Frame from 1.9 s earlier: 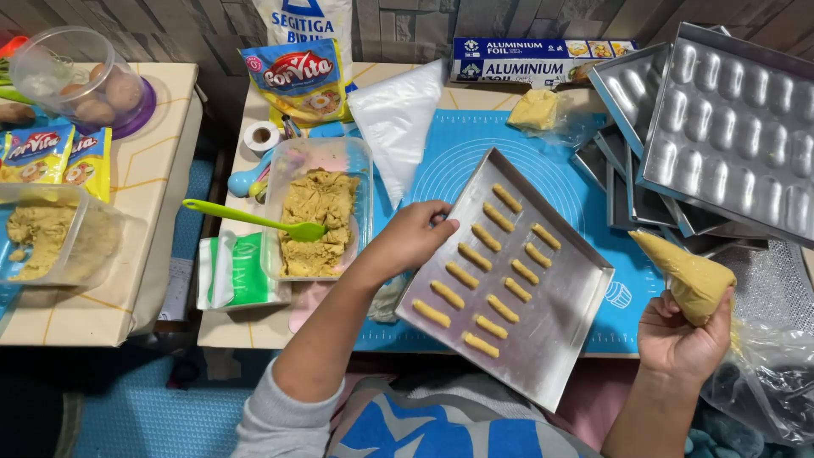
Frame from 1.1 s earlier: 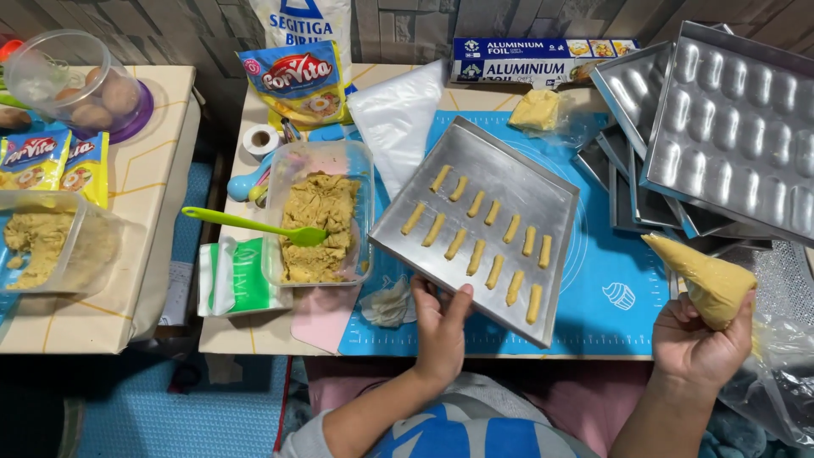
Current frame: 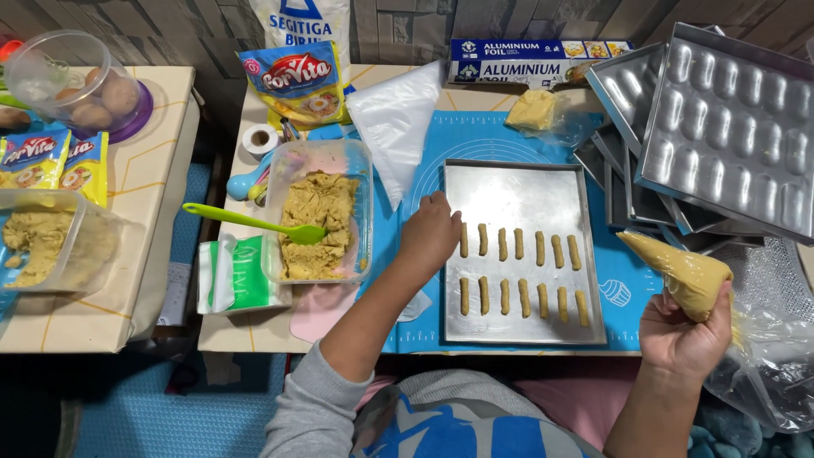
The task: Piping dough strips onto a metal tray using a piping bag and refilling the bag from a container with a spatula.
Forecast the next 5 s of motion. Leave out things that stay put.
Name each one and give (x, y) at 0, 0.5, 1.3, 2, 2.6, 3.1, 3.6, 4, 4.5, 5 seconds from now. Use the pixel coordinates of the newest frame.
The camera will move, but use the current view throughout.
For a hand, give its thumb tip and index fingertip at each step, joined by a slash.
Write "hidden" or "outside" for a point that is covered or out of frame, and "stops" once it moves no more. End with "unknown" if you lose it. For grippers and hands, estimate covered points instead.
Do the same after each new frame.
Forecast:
dough-filled piping bag: (693, 280) (700, 283) (698, 289) (644, 274) (542, 255) (527, 259) (504, 239) (510, 260) (509, 231) (517, 230)
left hand: (458, 214)/(443, 206) (438, 226)/(434, 241) (445, 194)/(456, 198) (534, 294)/(529, 285) (489, 227)/(492, 215) (529, 250)/(515, 235) (458, 211)/(457, 208) (508, 243)/(480, 211) (473, 201)/(458, 195) (468, 200)/(458, 193)
right hand: (727, 283)/(707, 275) (736, 286)/(721, 278) (735, 292)/(724, 283) (679, 275)/(661, 264) (579, 274)/(574, 264) (527, 266)/(530, 272) (563, 271)/(565, 276) (537, 250)/(528, 254) (557, 262)/(552, 269) (626, 233)/(620, 239)

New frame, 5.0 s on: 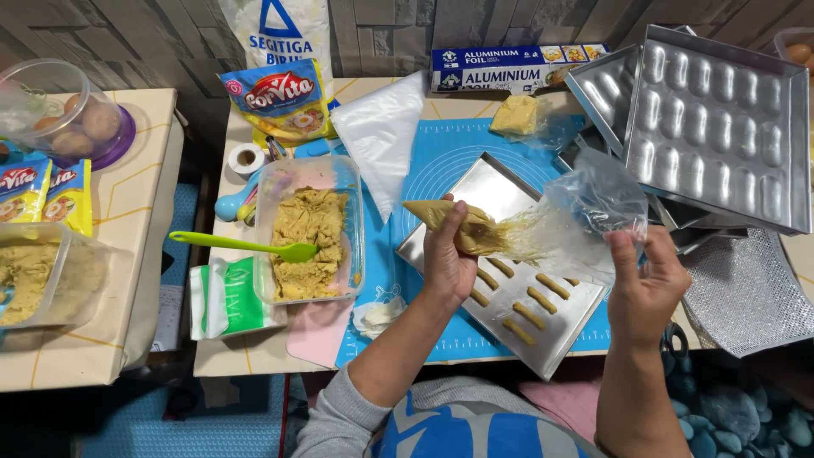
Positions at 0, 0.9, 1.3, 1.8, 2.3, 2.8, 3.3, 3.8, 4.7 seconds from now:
dough-filled piping bag: (509, 233) (519, 228) (533, 227) (552, 167) (538, 154) (520, 161) (523, 176) (506, 164) (486, 183)
left hand: (458, 206)/(449, 199) (458, 166)/(463, 180) (484, 169)/(495, 180) (499, 196)/(487, 174) (491, 162)/(500, 163) (474, 163)/(485, 164) (479, 170)/(490, 173) (468, 217)/(450, 157) (484, 242)/(470, 202)
right hand: (616, 231)/(611, 237) (625, 249)/(606, 264) (543, 229)/(544, 164) (562, 151)/(560, 142) (546, 161)/(565, 136) (498, 195)/(501, 193) (480, 190)/(482, 201) (511, 190)/(502, 181) (525, 192)/(526, 189)

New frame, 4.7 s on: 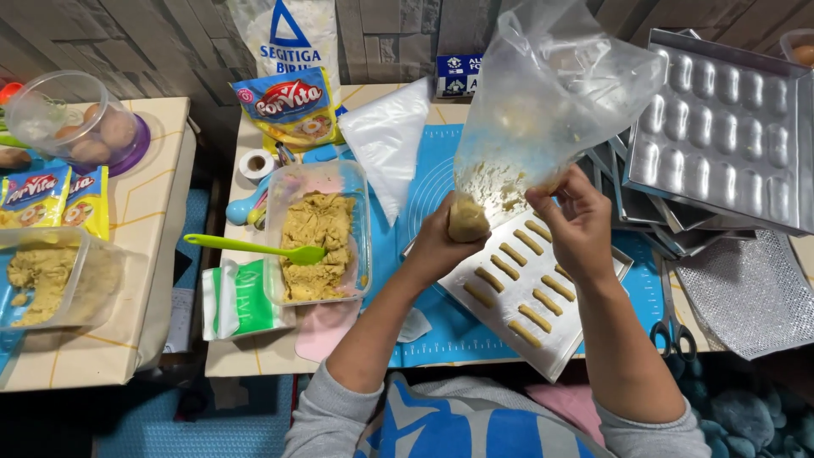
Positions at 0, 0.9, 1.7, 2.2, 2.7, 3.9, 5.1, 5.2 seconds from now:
dough-filled piping bag: (490, 184) (498, 199) (501, 207) (501, 209) (500, 208) (526, 241) (542, 251) (549, 246)
left hand: (488, 243)/(475, 203) (514, 262)/(495, 218) (504, 260)/(487, 208) (499, 271)/(488, 214) (499, 265)/(482, 215) (486, 214)/(498, 217) (490, 238)/(504, 245) (490, 278)/(495, 278)
right hand: (528, 193)/(529, 190) (485, 216)/(491, 224) (497, 239)/(495, 238) (502, 235)/(505, 229) (536, 213)/(525, 222) (541, 231)/(538, 225) (599, 225)/(567, 267) (628, 219)/(589, 260)

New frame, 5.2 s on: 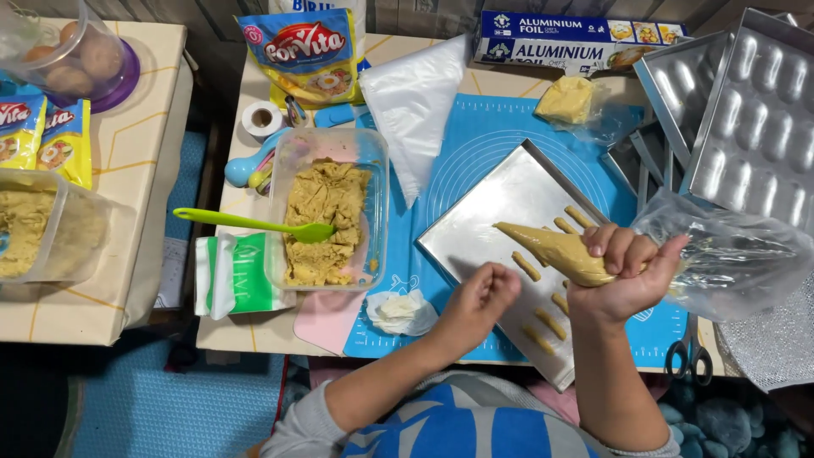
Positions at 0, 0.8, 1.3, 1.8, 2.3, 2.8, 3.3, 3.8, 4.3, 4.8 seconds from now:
dough-filled piping bag: (585, 258) (574, 265) (548, 267) (533, 263) (531, 265) (530, 264) (531, 267) (531, 274) (533, 278) (534, 283)
left hand: (515, 286)/(518, 284) (513, 313)/(511, 299) (524, 232)/(534, 245) (504, 225)/(512, 246) (496, 230)/(502, 251) (492, 231)/(494, 252) (493, 235)/(493, 255) (495, 243)/(495, 263) (498, 245)/(498, 266) (497, 251)/(496, 272)
right hand: (684, 243)/(629, 281) (666, 261)/(601, 292) (587, 256)/(557, 290) (583, 258)/(545, 291) (575, 252)/(537, 288) (573, 253)/(533, 288) (576, 256)/(536, 289) (581, 266)/(542, 298) (583, 268)/(544, 301) (586, 272)/(544, 305)

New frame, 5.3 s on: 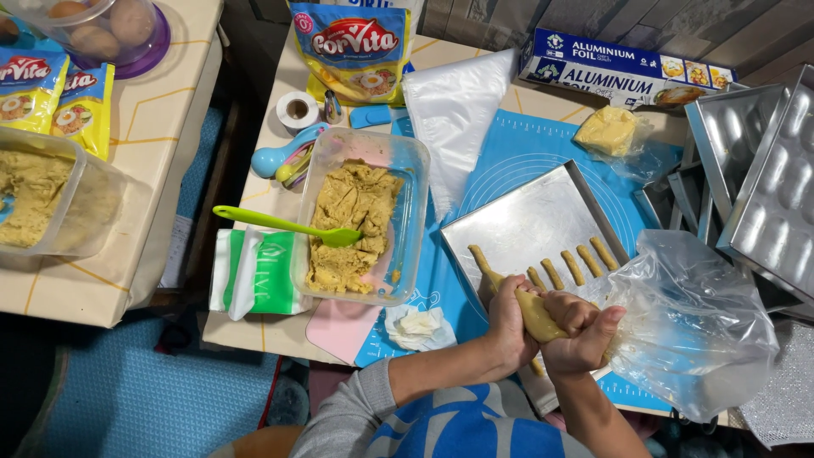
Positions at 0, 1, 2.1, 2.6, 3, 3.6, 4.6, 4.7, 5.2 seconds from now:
dough-filled piping bag: (563, 316) (564, 313) (560, 312) (559, 313) (590, 327) (600, 300) (558, 266) (556, 266) (570, 282)
green spatula: (289, 225) (289, 225) (454, 268) (488, 256) (494, 265) (464, 259) (468, 252) (468, 253) (468, 271)
left hand: (523, 277)/(519, 298) (452, 365)/(480, 373) (447, 282)/(454, 268) (497, 257)/(505, 237) (502, 277)/(511, 260) (469, 279)/(483, 267) (451, 256)/(465, 274) (457, 255)/(469, 276) (450, 291)/(463, 309)
right hand: (622, 317)/(573, 342) (624, 305)/(581, 334) (617, 308)/(573, 335) (615, 311)/(572, 337) (679, 338)/(622, 358) (701, 300)/(638, 325) (613, 241)/(572, 277) (608, 242)/(569, 278) (641, 262)/(595, 297)

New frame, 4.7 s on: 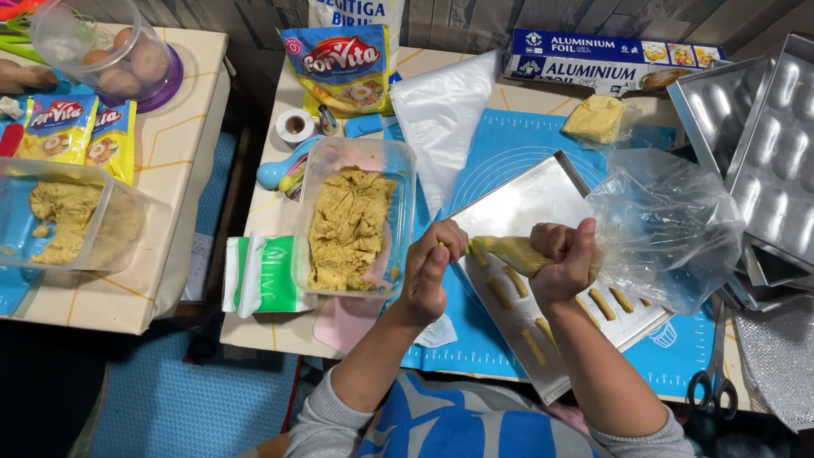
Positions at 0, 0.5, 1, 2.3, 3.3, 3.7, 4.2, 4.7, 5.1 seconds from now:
dough-filled piping bag: (547, 254) (562, 270) (563, 283) (585, 274) (599, 280) (584, 268) (560, 259) (555, 259) (553, 259)
green spatula: (459, 247) (460, 265) (468, 272) (355, 253) (316, 229) stops
left hand: (438, 246)/(453, 266) (434, 280)/(450, 297) (442, 279)/(457, 297) (300, 336)/(324, 317) (303, 331)/(271, 341) (554, 254)/(562, 259) (548, 222)/(554, 242) (539, 226)/(545, 245) (532, 229)/(539, 246)
right hand: (595, 226)/(562, 266) (628, 244)/(589, 283) (626, 260)/(587, 300) (666, 257)/(615, 294) (695, 264)/(638, 295) (674, 259)/(618, 286) (626, 248)/(580, 279) (617, 240)/(571, 274) (616, 242)/(569, 274)

